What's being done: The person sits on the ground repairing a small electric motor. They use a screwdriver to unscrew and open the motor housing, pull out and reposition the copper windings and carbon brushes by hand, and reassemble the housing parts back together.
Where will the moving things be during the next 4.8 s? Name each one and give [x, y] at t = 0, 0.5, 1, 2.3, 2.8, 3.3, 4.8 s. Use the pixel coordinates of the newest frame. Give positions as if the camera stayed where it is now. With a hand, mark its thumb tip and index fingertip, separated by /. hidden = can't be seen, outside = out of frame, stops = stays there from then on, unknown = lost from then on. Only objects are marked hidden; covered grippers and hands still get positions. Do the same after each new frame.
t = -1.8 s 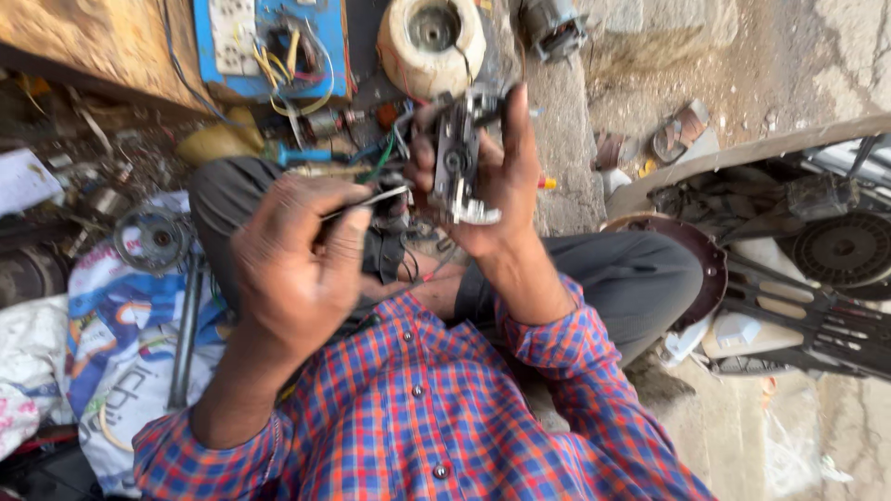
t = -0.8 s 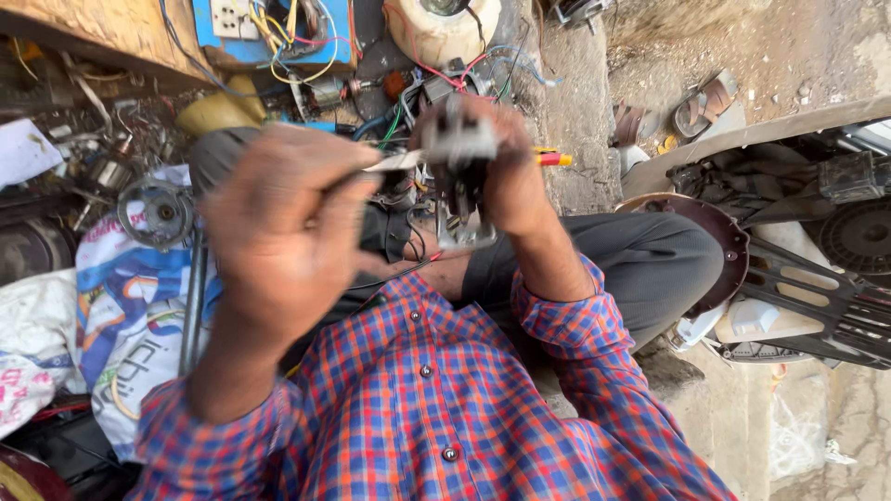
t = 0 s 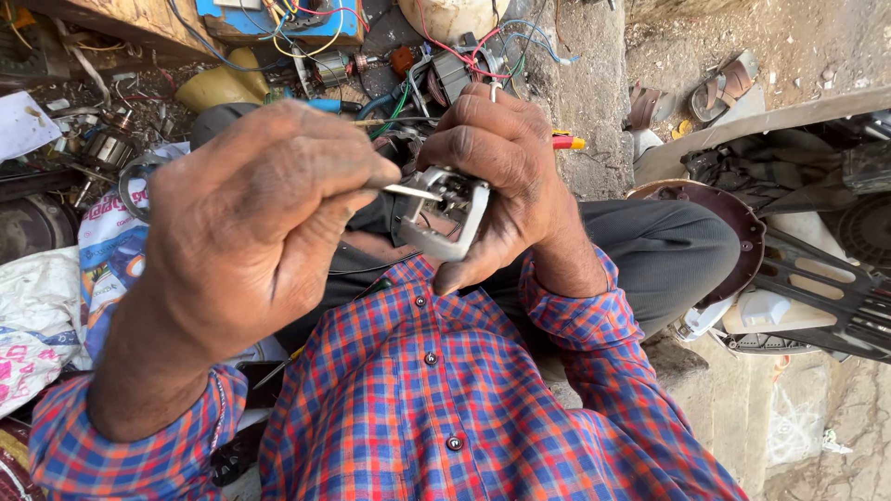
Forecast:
metal motor end bracket: [445, 212] [437, 204] [419, 205] [428, 188] [429, 185] [430, 164] [488, 88]
thin metal screwdriver: [397, 188] [379, 154] [368, 133] [409, 113] [377, 116] hidden hidden
left hand: [381, 185]/[378, 161] [371, 214]/[398, 172] [332, 162]/[324, 131] [371, 150]/[363, 135] [363, 135]/[349, 122] unknown
right hand: [435, 295]/[429, 156] [424, 285]/[420, 154] [463, 175]/[393, 192] [458, 100]/[386, 165] [467, 110]/[390, 139] [504, 86]/[406, 156] [561, 103]/[489, 73]

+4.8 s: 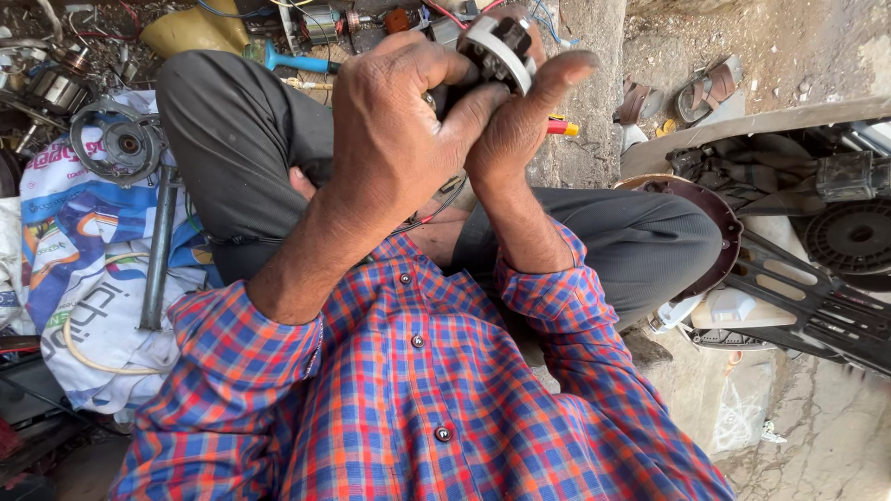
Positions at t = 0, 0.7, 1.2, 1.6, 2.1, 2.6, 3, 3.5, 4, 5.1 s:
metal motor end bracket: [494, 56] [549, 53] [584, 64] [614, 51] [579, 58] [709, 61] [700, 63] [592, 127] [534, 185] [516, 183]
thin metal screwdriver: hidden hidden hidden [460, 123] [438, 111] [437, 108] [436, 105] [434, 101] [530, 119] hidden
left hand: [492, 91]/[465, 84] [462, 123]/[441, 121] [452, 187]/[442, 179] [472, 124]/[469, 96] [445, 106]/[439, 85] [446, 210]/[448, 204] [470, 123]/[468, 117] [454, 109]/[464, 66] [535, 145]/[568, 48] [490, 143]/[555, 68]
right hand: [570, 78]/[496, 39] [681, 31]/outside outside/[562, 42] outside/[595, 34] outside/[567, 25] [820, 31]/[708, 26] [813, 35]/[694, 23] [718, 15]/[533, 100] [554, 133]/[486, 150] [480, 142]/[463, 108]

